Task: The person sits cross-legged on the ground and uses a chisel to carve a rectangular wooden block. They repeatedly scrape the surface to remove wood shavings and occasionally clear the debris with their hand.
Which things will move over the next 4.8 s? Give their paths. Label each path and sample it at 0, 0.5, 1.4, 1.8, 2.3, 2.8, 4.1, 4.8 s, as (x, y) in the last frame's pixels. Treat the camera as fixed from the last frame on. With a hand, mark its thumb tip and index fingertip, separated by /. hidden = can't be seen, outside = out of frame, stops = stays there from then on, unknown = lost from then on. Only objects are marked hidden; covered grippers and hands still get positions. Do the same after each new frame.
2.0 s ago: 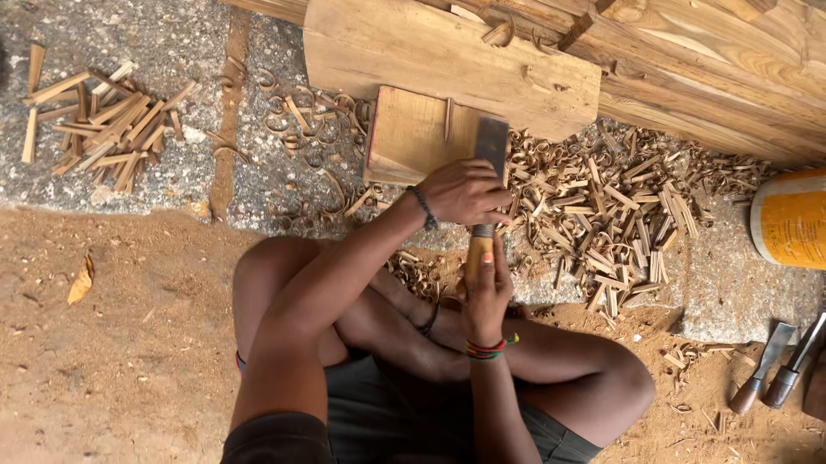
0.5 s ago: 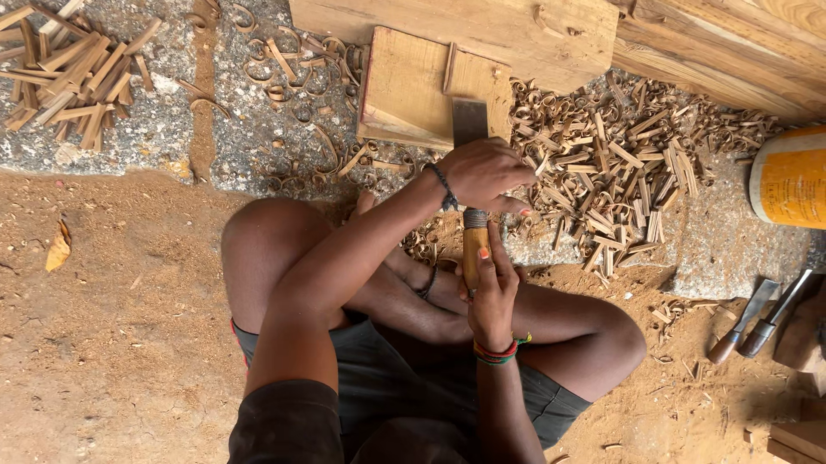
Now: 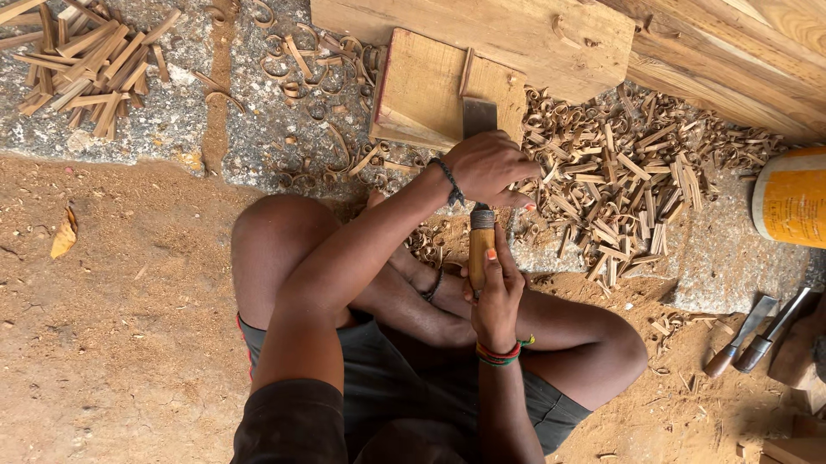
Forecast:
wide chisel with yellow wooden handle: (481, 197) (472, 196) (469, 178) (474, 157) (470, 158) (525, 196) (481, 205) (483, 209)
thin wooden strip: (466, 72) (466, 72) (466, 72) (466, 72) (470, 86) (473, 98) (467, 83) (464, 83)
left hand: (527, 204)/(522, 177) (521, 210)/(539, 158) (515, 197)/(536, 135) (527, 174)/(543, 119) (519, 169)/(538, 121) (476, 122)/(471, 76) (466, 112)/(470, 52) (530, 223)/(502, 204)
right hand: (492, 251)/(497, 224) (482, 249)/(485, 222) (473, 225)/(481, 201) (477, 203)/(487, 180) (465, 204)/(476, 180) (521, 244)/(518, 223) (474, 256)/(466, 249) (502, 258)/(477, 263)

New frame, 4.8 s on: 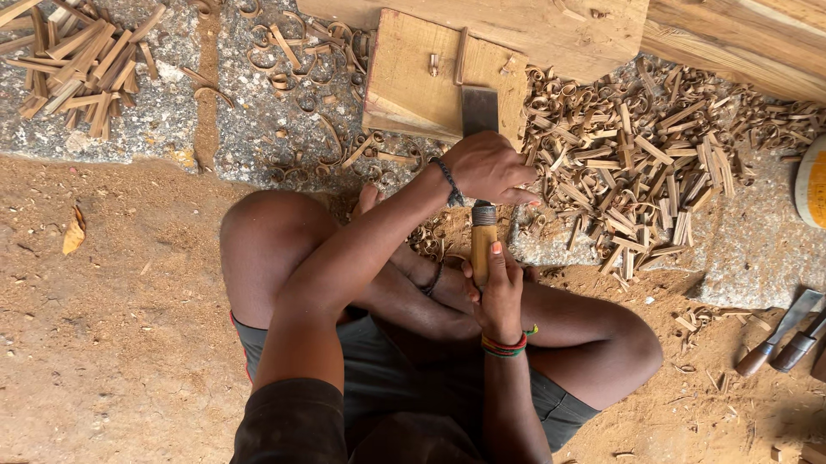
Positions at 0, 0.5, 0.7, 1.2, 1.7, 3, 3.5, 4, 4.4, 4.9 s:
wide chisel with yellow wooden handle: (483, 189) (478, 188) (476, 187) (461, 181) (469, 176) (468, 167) (472, 151) (479, 146) (461, 137) (485, 194)
left hand: (533, 204)/(505, 184) (530, 194)/(497, 183) (528, 194)/(495, 183) (521, 183)/(488, 176) (522, 167)/(497, 165) (528, 170)/(490, 163) (536, 164)/(495, 145) (540, 149)/(511, 139) (525, 137)/(502, 128) (537, 192)/(511, 188)
right hand: (499, 241)/(473, 247) (497, 239)/(472, 244) (495, 239)/(470, 244) (475, 234)/(449, 244) (490, 225)/(469, 236) (481, 213)/(452, 223) (479, 203)/(456, 204) (491, 195)/(460, 192) (482, 213)/(468, 205) (497, 245)/(474, 249)

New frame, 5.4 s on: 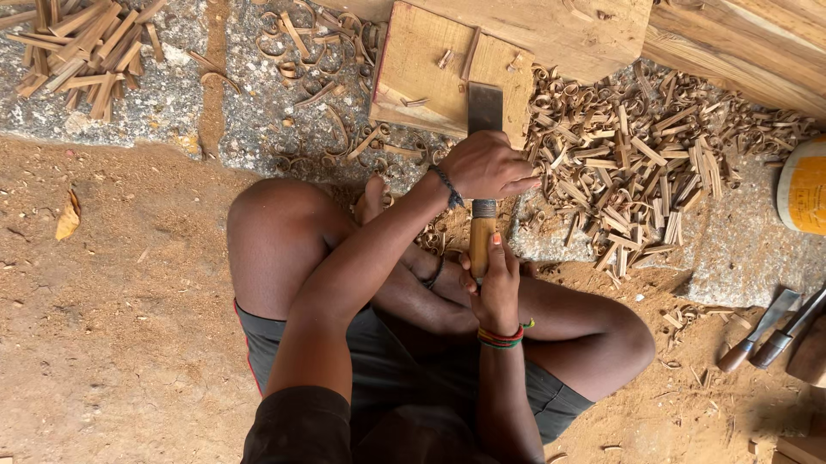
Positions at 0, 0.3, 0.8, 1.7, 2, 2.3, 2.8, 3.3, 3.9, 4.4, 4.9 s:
wide chisel with yellow wooden handle: (484, 186) (482, 184) (478, 177) (477, 160) (490, 137) (485, 129) (510, 178) (505, 172) (504, 170) (499, 180) (491, 179)
thin wooden strip: (471, 54) (471, 54) (471, 54) (471, 54) (479, 59) (485, 63) (493, 69) (484, 49) stops
left hand: (537, 185)/(511, 180) (537, 183)/(509, 178) (533, 168)/(507, 167) (530, 154)/(495, 154) (548, 131)/(516, 128) (543, 120)/(529, 113) (486, 99)/(482, 66) (484, 89)/(478, 61) (468, 76)/(479, 32) (550, 190)/(557, 152) (543, 180)/(505, 178)
right hand: (499, 234)/(475, 235) (499, 234)/(476, 238) (489, 226)/(465, 235) (480, 211)/(455, 211) (495, 187)/(468, 189) (490, 180)/(467, 184) (511, 224)/(486, 227) (510, 220)/(485, 220) (512, 217)/(486, 215) (512, 231)/(488, 239) (509, 229)/(484, 235)

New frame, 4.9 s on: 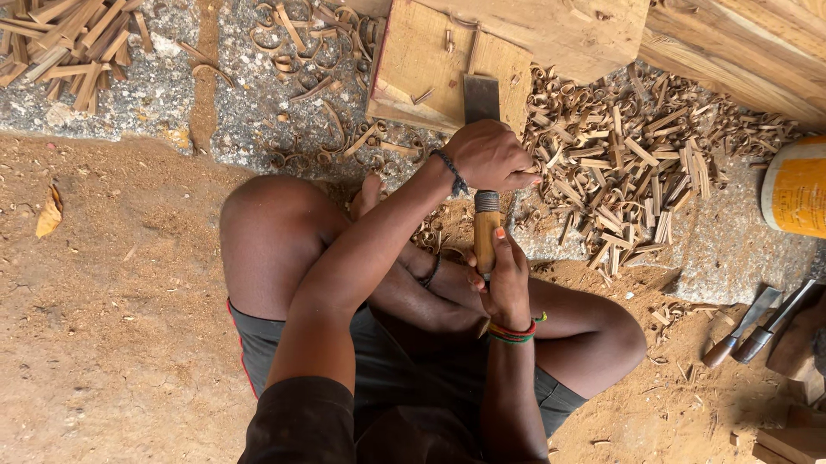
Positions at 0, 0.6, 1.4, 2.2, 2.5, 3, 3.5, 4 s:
wide chisel with yellow wooden handle: (485, 178) (478, 166) (482, 139) (513, 205) (502, 204) (501, 197) (495, 190) (485, 185)
left hand: (537, 179)/(499, 177) (533, 165)/(504, 167) (538, 143)/(501, 134) (461, 102)/(457, 59) (478, 108)/(472, 75) (470, 94)/(477, 42) (525, 145)/(535, 89) (528, 180)/(518, 167)
right hand: (504, 227)/(479, 233) (484, 220)/(463, 228) (486, 191)/(463, 191) (515, 255)/(491, 257) (508, 251)/(483, 255) (507, 245)/(484, 246) (505, 238)/(481, 243) (501, 233)/(475, 237)

